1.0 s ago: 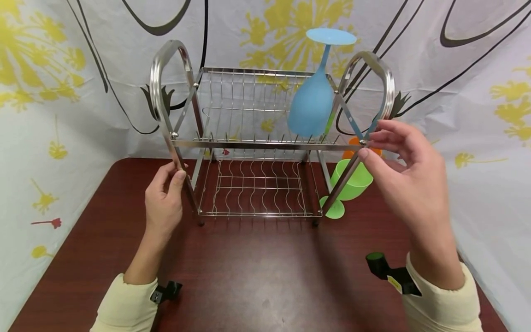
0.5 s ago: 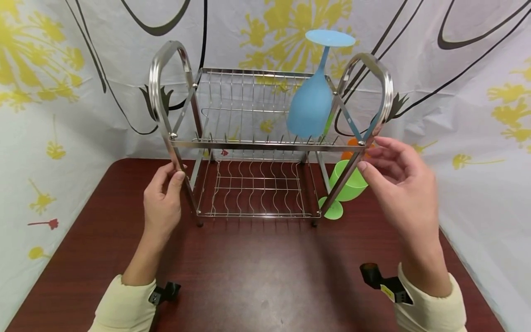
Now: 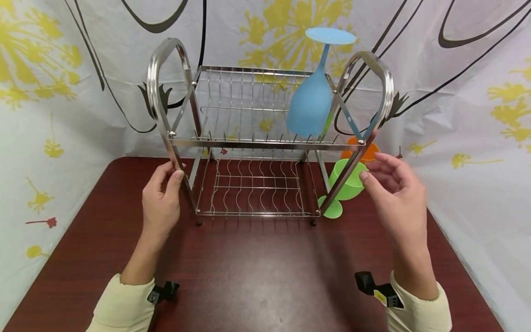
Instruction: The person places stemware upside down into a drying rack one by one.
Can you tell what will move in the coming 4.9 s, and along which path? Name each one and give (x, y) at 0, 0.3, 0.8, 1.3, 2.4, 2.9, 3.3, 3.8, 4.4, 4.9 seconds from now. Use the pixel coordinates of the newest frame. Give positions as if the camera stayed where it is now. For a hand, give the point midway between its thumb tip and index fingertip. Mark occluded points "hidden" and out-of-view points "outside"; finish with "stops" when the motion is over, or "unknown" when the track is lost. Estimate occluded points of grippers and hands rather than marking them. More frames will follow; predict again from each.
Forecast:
green plastic goblet: (346, 184) (346, 184) (346, 184) (346, 184) (347, 183) (350, 182) (364, 181) (370, 186) (370, 192) (366, 194)
right hand: (373, 164) (370, 171) (370, 178) (369, 180) (357, 179) (361, 176) (377, 174) (386, 182) (388, 189) (383, 189)

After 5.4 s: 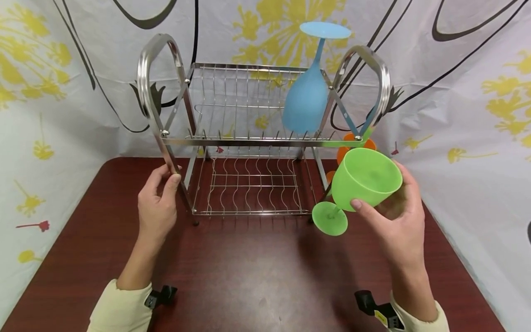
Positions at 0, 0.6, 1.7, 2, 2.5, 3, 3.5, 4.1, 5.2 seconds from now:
green plastic goblet: (358, 187) (342, 185) (312, 187) (309, 186) (296, 185) (290, 186) (284, 188) (273, 190) (268, 188)
left hand: (183, 170) (183, 170) (181, 171) (179, 172) (179, 174) (175, 180) (181, 179) (217, 184) (240, 183)
right hand: (375, 184) (358, 181) (326, 180) (322, 180) (309, 183) (302, 183) (296, 186) (281, 191) (280, 192)

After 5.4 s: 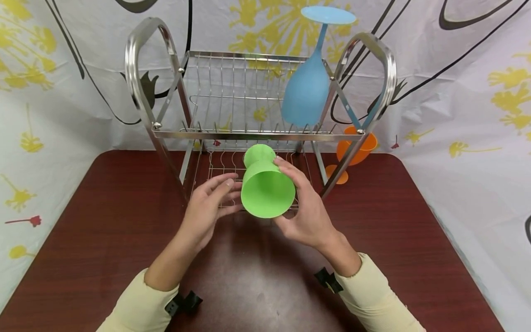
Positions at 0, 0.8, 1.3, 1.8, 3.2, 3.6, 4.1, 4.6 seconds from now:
green plastic goblet: (266, 183) (258, 186) (256, 187) (253, 185) (257, 191) stops
left hand: (240, 178) (247, 180) (251, 183) (249, 185) (255, 198) (255, 198) (257, 199) (246, 199)
right hand: (280, 189) (273, 200) (270, 203) (274, 203) (263, 198) (264, 200) stops

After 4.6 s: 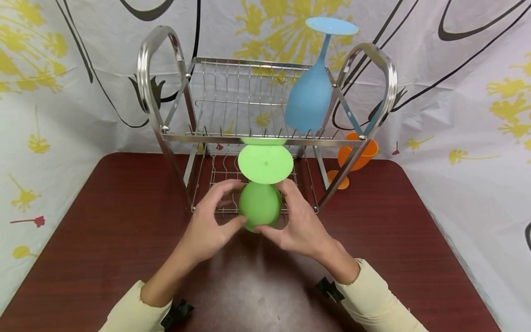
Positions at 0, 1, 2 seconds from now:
green plastic goblet: (261, 195) (258, 191) (276, 131)
left hand: (249, 202) (204, 184) (176, 172)
right hand: (266, 206) (261, 202) (282, 146)

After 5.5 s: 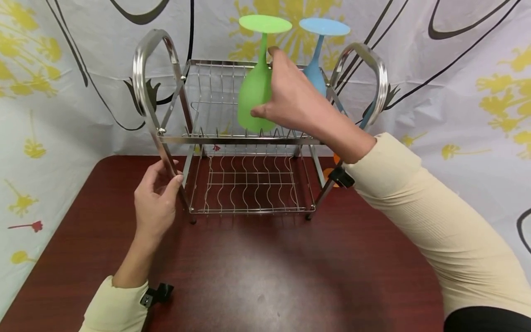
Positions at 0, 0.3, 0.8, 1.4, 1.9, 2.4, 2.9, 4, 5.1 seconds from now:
orange plastic goblet: (336, 163) (336, 163) (336, 163) (336, 163) (336, 163) (336, 163) (354, 153) (360, 154) (370, 162)
right hand: (266, 79) (278, 78) (312, 108) (357, 142) (387, 141) (380, 144) (366, 147) (365, 148) (376, 159)

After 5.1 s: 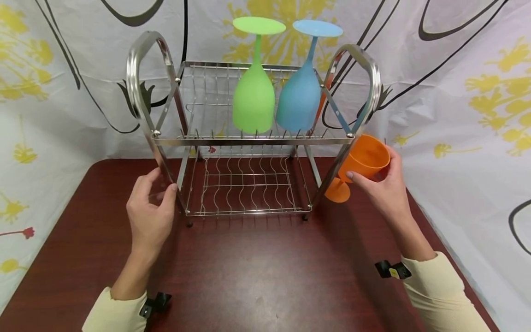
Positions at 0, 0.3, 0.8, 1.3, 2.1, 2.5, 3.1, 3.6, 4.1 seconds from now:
orange plastic goblet: (359, 163) (361, 168) (360, 177) (333, 191) (266, 226) (260, 231) (261, 227) (260, 226) (260, 231)
left hand: (174, 176) (168, 176) (191, 187) (233, 200) (252, 202) (255, 209) (253, 213) (252, 217) (257, 221)
right hand: (370, 159) (372, 163) (374, 173) (344, 191) (275, 232) (269, 243) (276, 241) (281, 236) (281, 231)

